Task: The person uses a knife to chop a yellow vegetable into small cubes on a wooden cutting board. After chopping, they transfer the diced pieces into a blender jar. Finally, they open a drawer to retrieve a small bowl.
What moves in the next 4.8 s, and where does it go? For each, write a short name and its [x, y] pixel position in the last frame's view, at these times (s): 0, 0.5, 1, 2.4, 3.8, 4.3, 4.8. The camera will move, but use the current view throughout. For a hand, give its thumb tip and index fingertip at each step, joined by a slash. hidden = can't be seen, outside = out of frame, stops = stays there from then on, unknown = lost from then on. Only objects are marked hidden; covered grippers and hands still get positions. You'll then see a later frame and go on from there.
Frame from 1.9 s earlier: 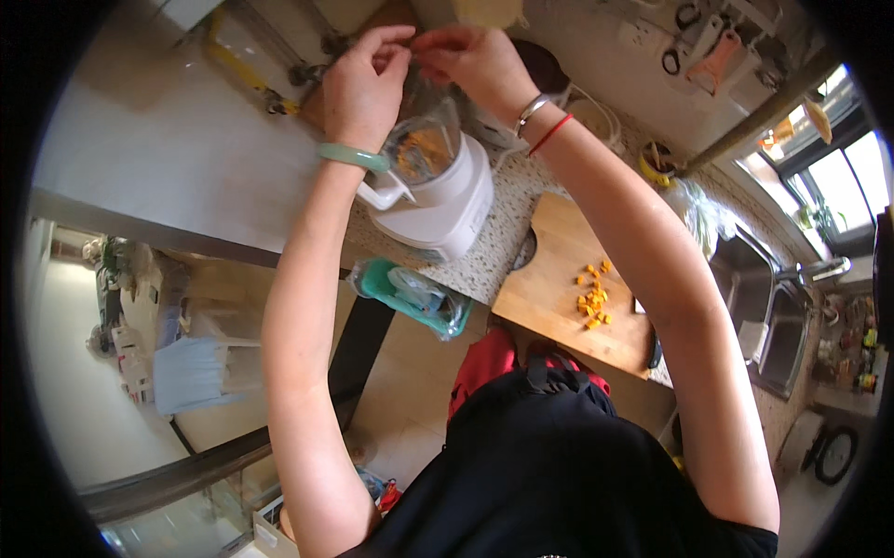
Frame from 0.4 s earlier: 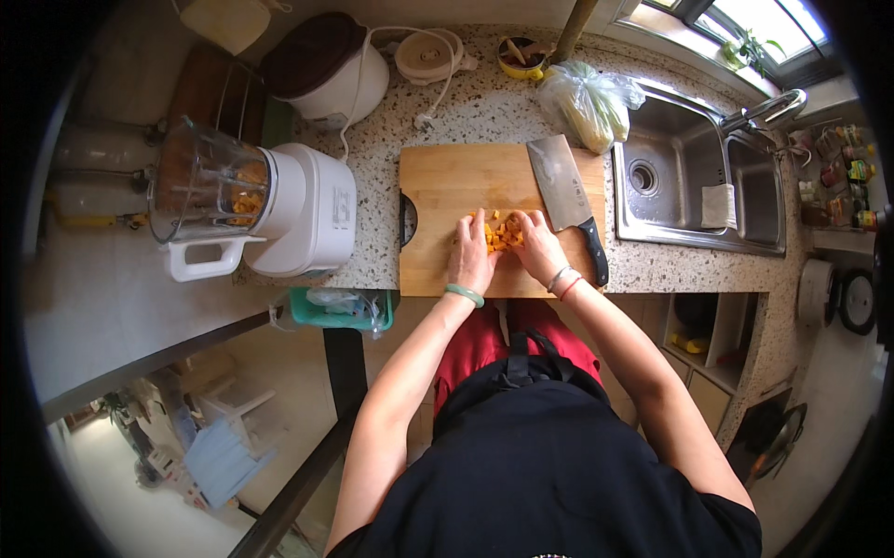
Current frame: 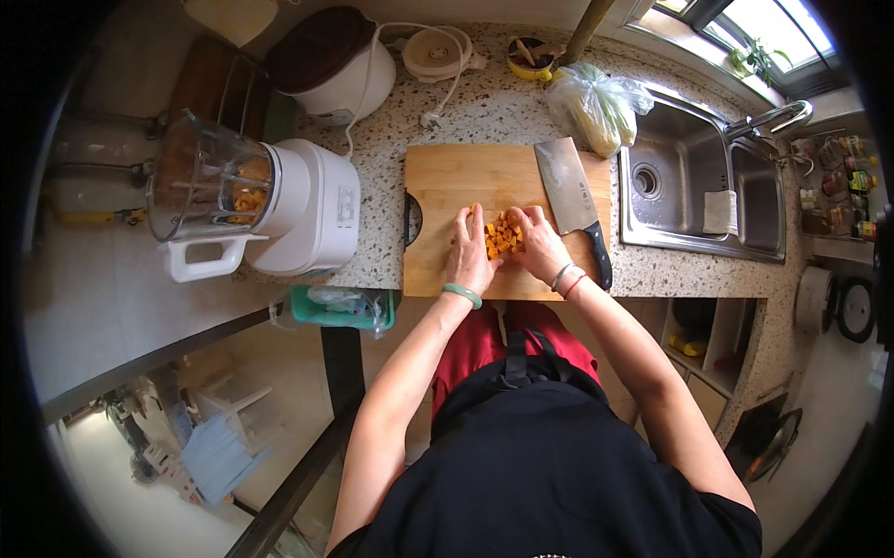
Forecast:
handful of diced yellow vegetable: [503, 236] [496, 233] [495, 229] [483, 229] [172, 191] hidden hidden
left hand: [499, 262]/[475, 205] [492, 257]/[484, 213] [489, 245]/[484, 216] [497, 228]/[483, 220] [180, 155]/[193, 153] [160, 162]/[157, 157] [501, 256]/[478, 233]
right hand: [518, 250]/[514, 212] [509, 244]/[503, 213] [507, 237]/[501, 216] [490, 213]/[494, 217] [211, 144]/[212, 136] [165, 132]/[166, 130] [477, 209]/[470, 196]

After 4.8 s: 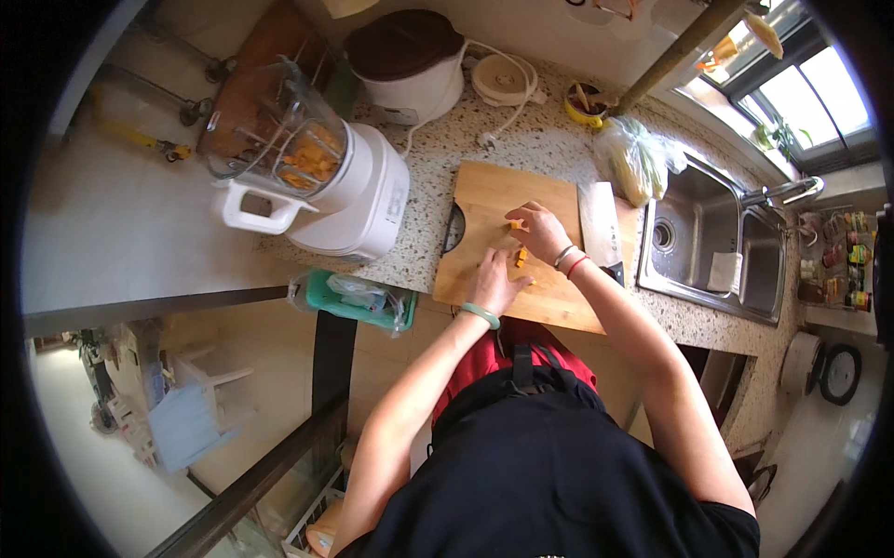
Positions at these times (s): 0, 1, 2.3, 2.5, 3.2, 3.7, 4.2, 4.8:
few diced yellow vegetable cubes: [520, 251] [521, 256] [511, 252] [504, 240] [247, 88] hidden hidden hidden
small yellow vegetable piece: hidden hidden hidden hidden [497, 261] [497, 261] [516, 255] hidden
left hand: [529, 280]/[511, 254] [508, 261]/[507, 251] [509, 260]/[504, 253] [501, 245]/[500, 241] [252, 93]/[263, 82] [245, 100]/[240, 76] [511, 257]/[510, 250] [502, 250]/[499, 248]
right hand: [513, 232]/[508, 219] [526, 264]/[524, 249] [514, 252]/[513, 253] [507, 243]/[504, 238] [262, 84]/[258, 74] [296, 75]/[289, 68] [523, 247]/[525, 245] [513, 256]/[513, 253]

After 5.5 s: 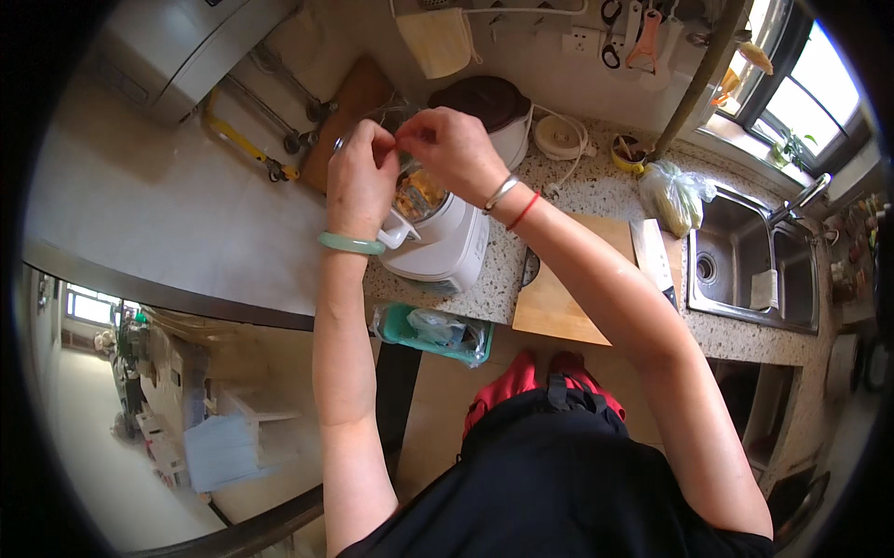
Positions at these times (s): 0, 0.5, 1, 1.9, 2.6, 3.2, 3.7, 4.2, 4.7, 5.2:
pull-out dish rack drawer: hidden hidden hidden [738, 546] hidden hidden [703, 545] [689, 548] outside outside
left hand: [391, 150]/[388, 141] [512, 143]/[536, 122] [747, 327]/[765, 334] [750, 514]/[742, 523] [728, 514]/[725, 522] [729, 519]/[729, 529] [710, 526]/[709, 533] [696, 538]/[689, 538] outside outside
right hand: [406, 139]/[405, 136] [607, 150]/[564, 145] [779, 439]/[780, 396] outside outside/[697, 553] outside/[703, 557] outside outside outside outside

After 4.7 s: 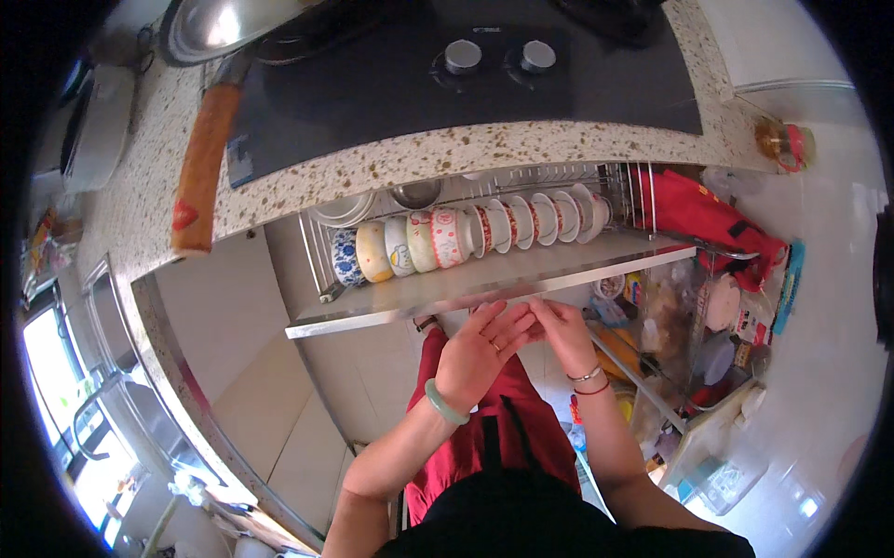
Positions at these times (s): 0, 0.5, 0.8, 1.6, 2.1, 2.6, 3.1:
small white bowl: [594, 212] [594, 212] [588, 215] [648, 221] [565, 282] [494, 339] [474, 335]
left hand: [480, 308]/[502, 298] [561, 215]/[567, 215] [576, 205]/[583, 210] [599, 201]/[604, 205] [522, 292]/[520, 247] [455, 344]/[460, 299] [439, 340]/[439, 296]
right hand: [537, 295]/[522, 302] [583, 208]/[596, 202] [577, 222]/[593, 202] [663, 243]/[647, 230] [621, 270]/[580, 268] [591, 268]/[541, 261] [570, 266]/[525, 266]

